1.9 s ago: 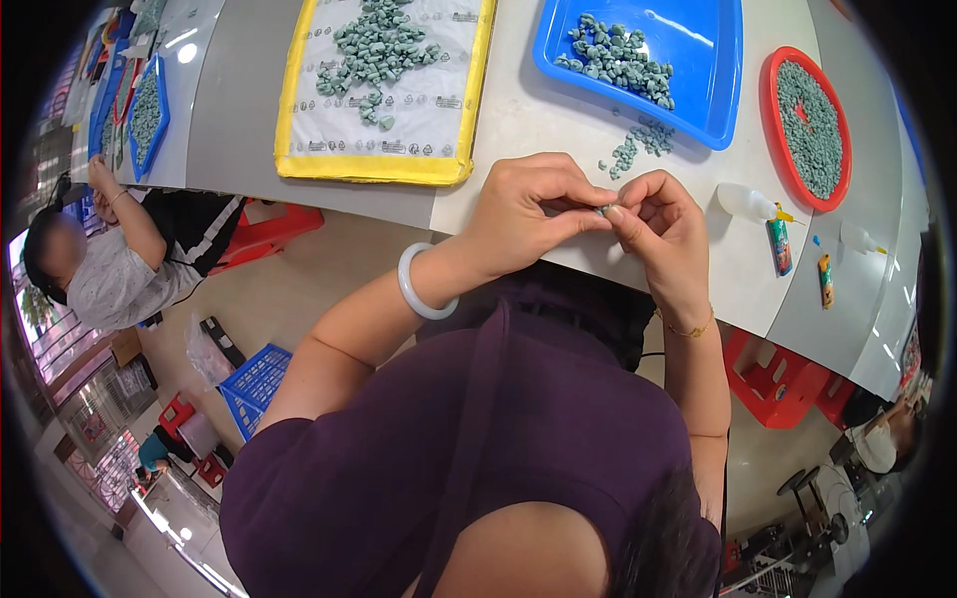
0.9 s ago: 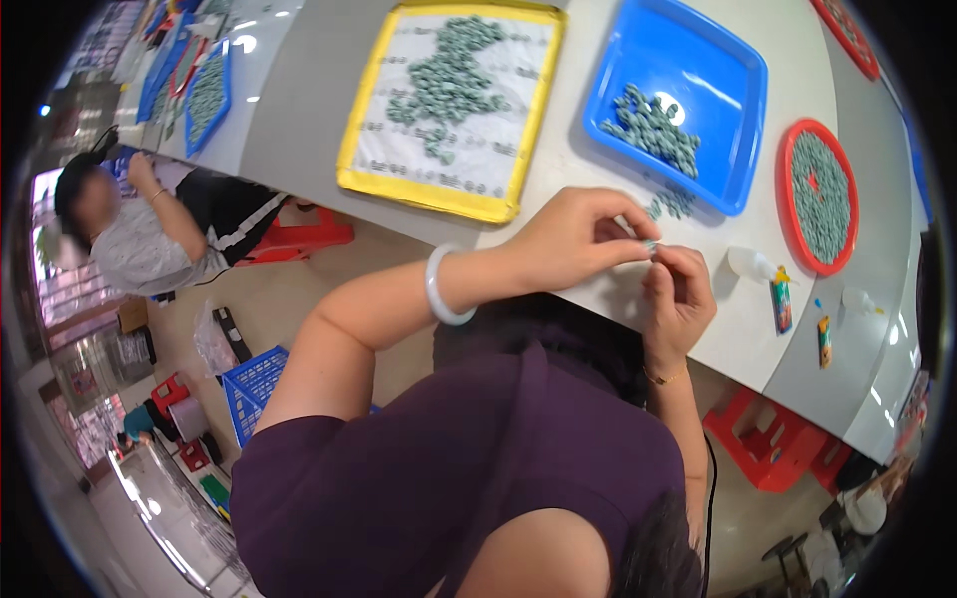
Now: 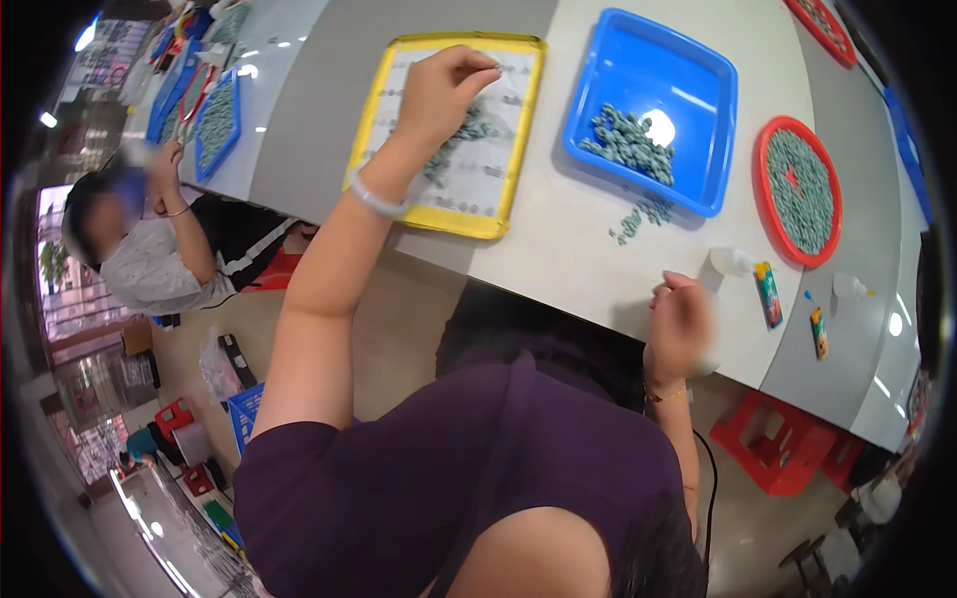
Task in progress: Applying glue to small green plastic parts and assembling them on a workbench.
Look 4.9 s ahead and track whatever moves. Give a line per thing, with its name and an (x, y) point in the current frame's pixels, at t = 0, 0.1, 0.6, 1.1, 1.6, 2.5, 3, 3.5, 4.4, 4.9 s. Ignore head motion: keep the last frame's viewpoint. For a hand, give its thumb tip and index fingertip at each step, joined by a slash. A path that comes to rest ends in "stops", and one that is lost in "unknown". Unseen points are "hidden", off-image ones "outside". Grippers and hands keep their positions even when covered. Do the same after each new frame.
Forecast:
white glue bottle with yellow nozzle: (733, 262) (733, 262) (691, 290) (685, 294) (684, 293) (741, 271) stops
small green plastic part: hidden (540, 151) (609, 250) (614, 254) stops
left hand: (497, 79)/(494, 75) (532, 149)/(536, 139) (608, 263)/(613, 252) stops
right hand: (662, 291)/(668, 273) (724, 308)/(749, 300) (677, 303)/(690, 272) (701, 303)/(701, 278) (697, 296)/(694, 277) (721, 267)/(744, 252) (676, 234)/(676, 224) (664, 249)/(666, 245) (662, 265)/(661, 259) (664, 300)/(658, 287)

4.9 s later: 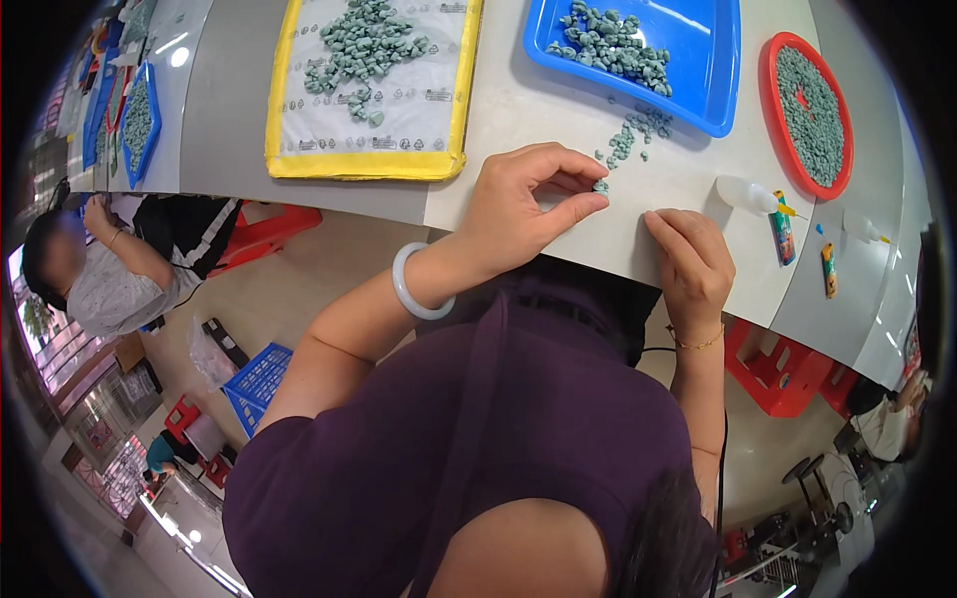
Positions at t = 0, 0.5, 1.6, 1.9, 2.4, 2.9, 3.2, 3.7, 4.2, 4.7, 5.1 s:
tiny green plastic piece: hidden hidden (656, 205) (643, 189) (634, 186) (631, 180) (630, 183) (617, 196) (607, 195) hidden hidden
right hand: (664, 230)/(657, 216) (662, 216)/(655, 204) (666, 215)/(672, 206) (658, 193)/(661, 188) (659, 194)/(663, 189) (647, 188)/(651, 179) (645, 190)/(649, 185) (626, 201)/(629, 195) (614, 203)/(619, 196) (605, 204)/(611, 189) (604, 200)/(613, 194)

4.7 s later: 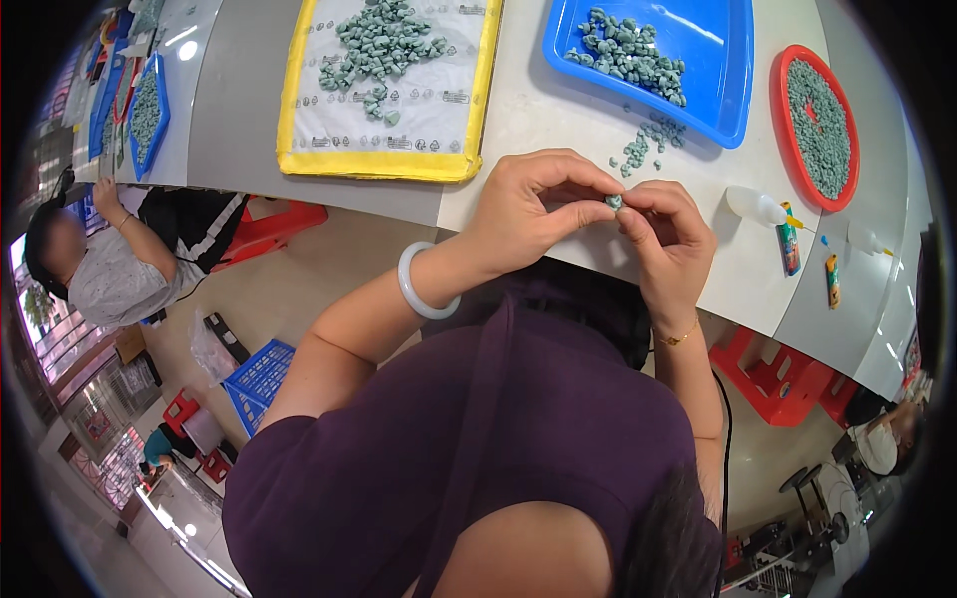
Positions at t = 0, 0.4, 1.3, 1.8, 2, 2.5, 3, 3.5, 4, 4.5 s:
white glue bottle with yellow nozzle: (758, 206) (758, 206) (758, 206) (758, 206) (758, 206) (723, 226) (700, 229) (700, 242) stops
small green plastic part: (615, 202) (614, 197) outside stops
small green plastic part: hidden hidden hidden hidden (461, 20) (606, 192) (612, 194) (610, 196) (610, 198) hidden
left hand: (607, 213)/(619, 189) (601, 199)/(618, 190) outside outside (454, 41)/(460, 19) (602, 207)/(611, 181) (612, 213)/(626, 187) (614, 212)/(616, 189) (618, 214)/(617, 190) unknown
right hand: (618, 210)/(624, 196) (616, 207)/(626, 201) (645, 195)/(646, 179) (659, 227)/(671, 211) (746, 240)/(791, 240) (710, 222)/(721, 188) (674, 237)/(696, 207) (703, 241)/(714, 222) stops

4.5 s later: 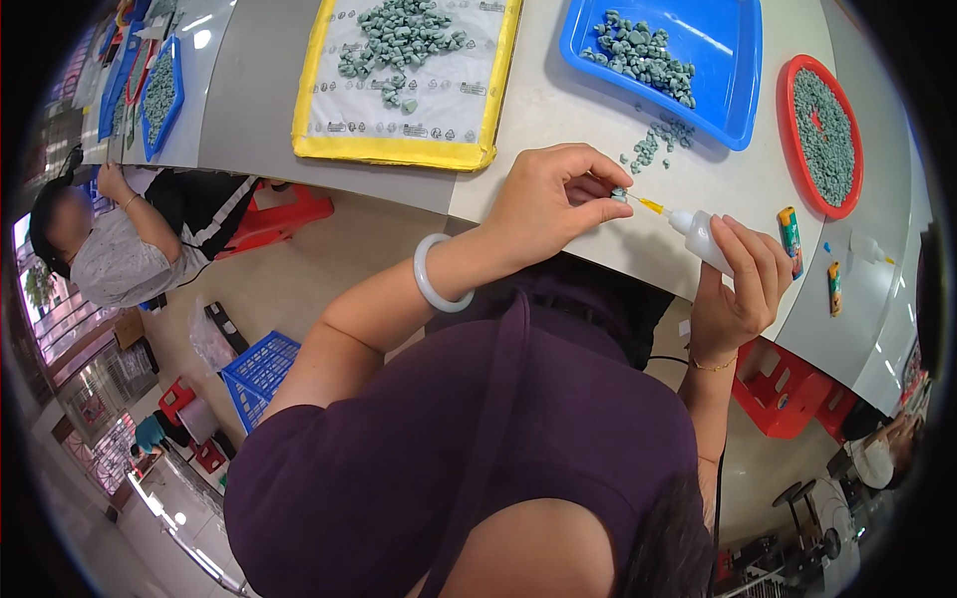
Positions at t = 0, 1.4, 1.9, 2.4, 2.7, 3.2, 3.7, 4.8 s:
white glue bottle with yellow nozzle: (706, 238) (766, 210) stops
small green plastic part: hidden (615, 187) (616, 191) (617, 204) (618, 200) (620, 201) (661, 92) hidden
tiny green plastic piece: hidden (670, 177) (650, 191) (623, 204) hidden hidden hidden hidden
right hand: (711, 241)/(719, 220) (682, 188)/(688, 182) (662, 194)/(666, 191) (628, 210)/(634, 204) (629, 207)/(636, 198) (632, 207)/(636, 203) (656, 201)/(657, 189) (736, 210)/(755, 190)

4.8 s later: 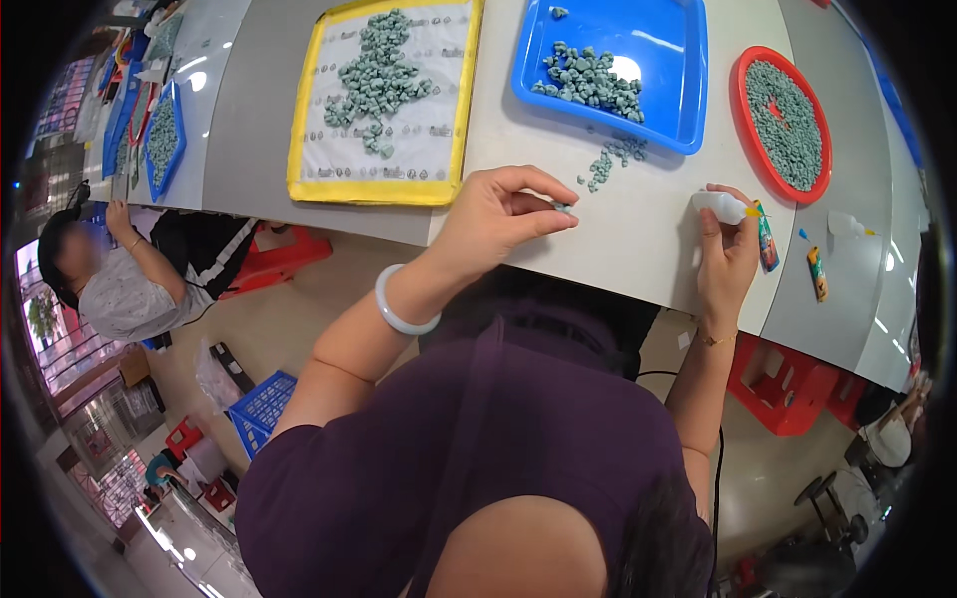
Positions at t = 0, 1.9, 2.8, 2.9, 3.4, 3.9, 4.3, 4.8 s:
white glue bottle with yellow nozzle: (722, 206) (657, 232) (722, 203) stops
right hand: (700, 213)/(718, 191) (678, 242)/(669, 219) (711, 214)/(746, 205) (701, 223)/(722, 218) (646, 193)/(642, 176) (635, 162)/(639, 159) (635, 216)/(636, 212) (626, 219)/(626, 213)

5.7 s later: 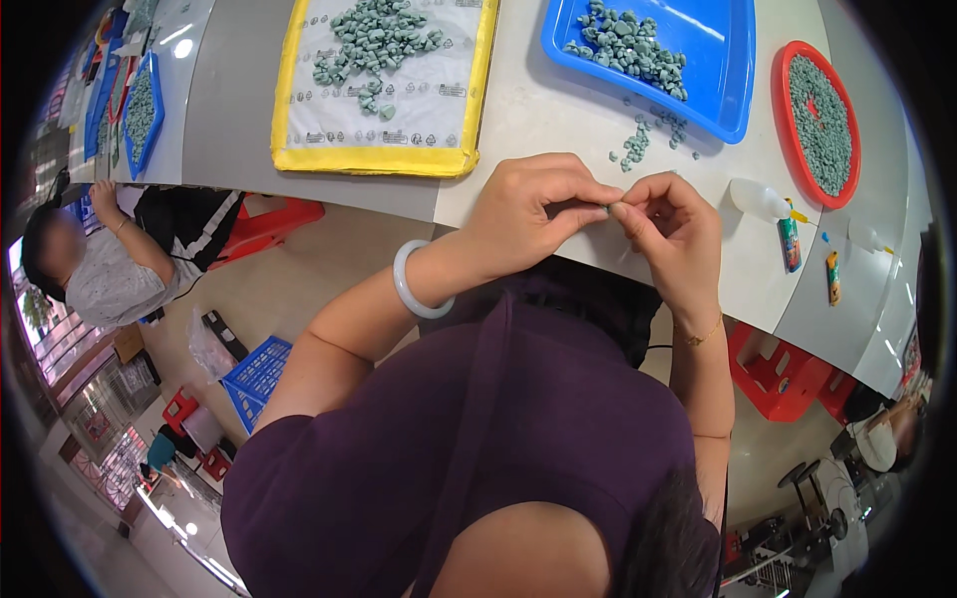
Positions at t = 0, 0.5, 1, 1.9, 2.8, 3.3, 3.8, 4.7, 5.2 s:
white glue bottle with yellow nozzle: (761, 200) (761, 200) (761, 200) (761, 200) (712, 243) (698, 241) (701, 242) (764, 206) (764, 206)
left hand: (594, 214)/(615, 197) (597, 208)/(615, 198) (602, 201)/(614, 190) outside (617, 211)/(619, 185) (621, 209)/(615, 184) unknown
right hand: (619, 209)/(628, 202) (620, 213)/(627, 205) (621, 207)/(626, 197) (654, 212)/(659, 194) (709, 250)/(725, 223) (712, 255)/(711, 223) (715, 257)/(710, 223) (748, 220)/(777, 227) (678, 155)/(679, 152)

